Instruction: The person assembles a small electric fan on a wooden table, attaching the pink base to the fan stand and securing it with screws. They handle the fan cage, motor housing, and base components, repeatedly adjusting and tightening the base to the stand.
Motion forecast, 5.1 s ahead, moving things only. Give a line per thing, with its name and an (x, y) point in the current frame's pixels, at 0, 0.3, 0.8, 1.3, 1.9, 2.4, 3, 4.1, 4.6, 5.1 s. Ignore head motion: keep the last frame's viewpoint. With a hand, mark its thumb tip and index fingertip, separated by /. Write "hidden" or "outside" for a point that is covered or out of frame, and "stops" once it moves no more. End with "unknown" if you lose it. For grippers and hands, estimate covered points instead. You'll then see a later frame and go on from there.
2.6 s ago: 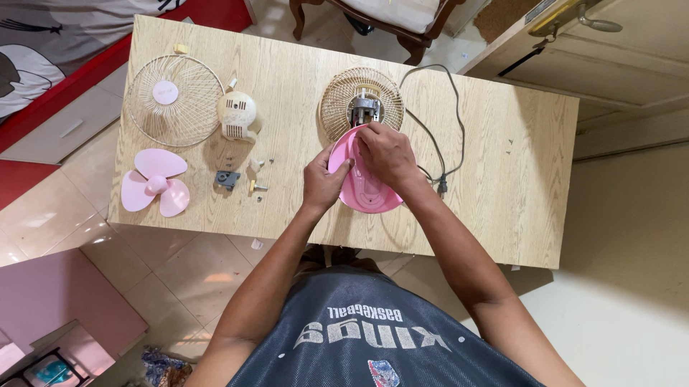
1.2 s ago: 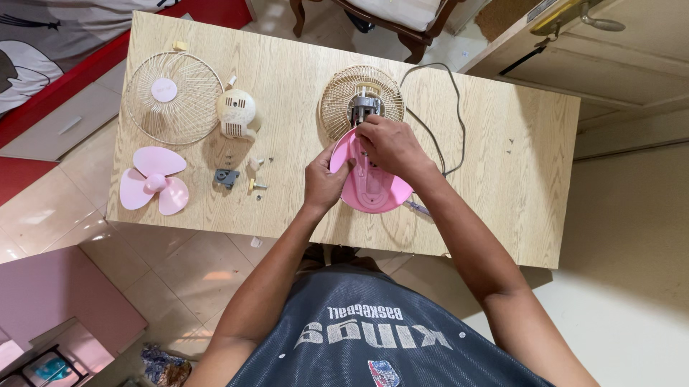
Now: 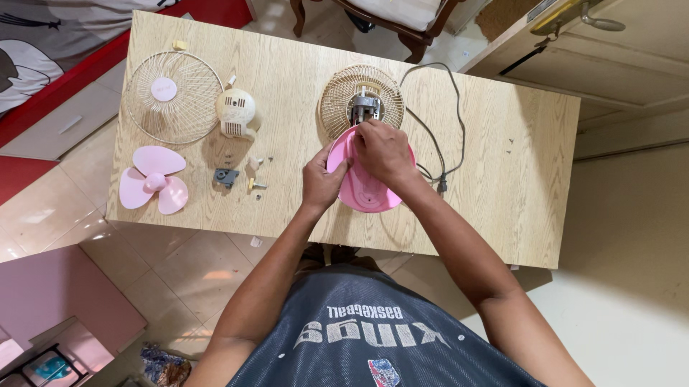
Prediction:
blue-handled screwdriver: (413, 204) (413, 204) (413, 204) (413, 204) (413, 204) (413, 204) (411, 202) (387, 158) (374, 152) (363, 139)
right hand: (355, 136)/(362, 137) (360, 137)/(360, 133) (354, 137)/(361, 138) (352, 136)/(359, 136) (431, 170)/(430, 167) (428, 199)/(431, 189) (416, 207)/(418, 204) (390, 166)/(393, 155) (382, 161)/(383, 152) (382, 138)/(391, 152)

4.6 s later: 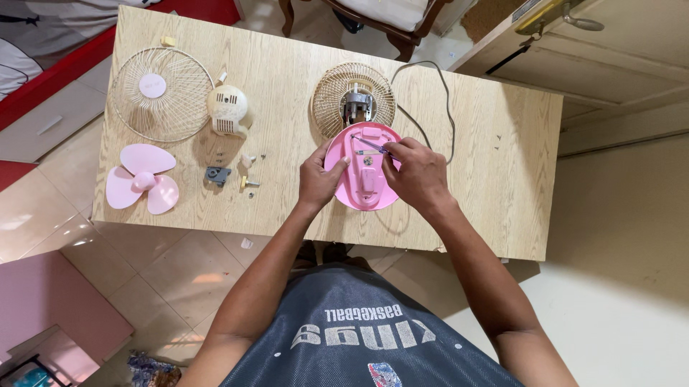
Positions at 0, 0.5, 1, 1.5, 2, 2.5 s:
blue-handled screwdriver: (377, 147) (366, 134) (364, 134) hidden hidden hidden
right hand: (385, 156)/(385, 148) (384, 134)/(393, 147) (381, 134)/(393, 148) (371, 127)/(378, 134) (371, 124)/(378, 130) (368, 122)/(375, 124)

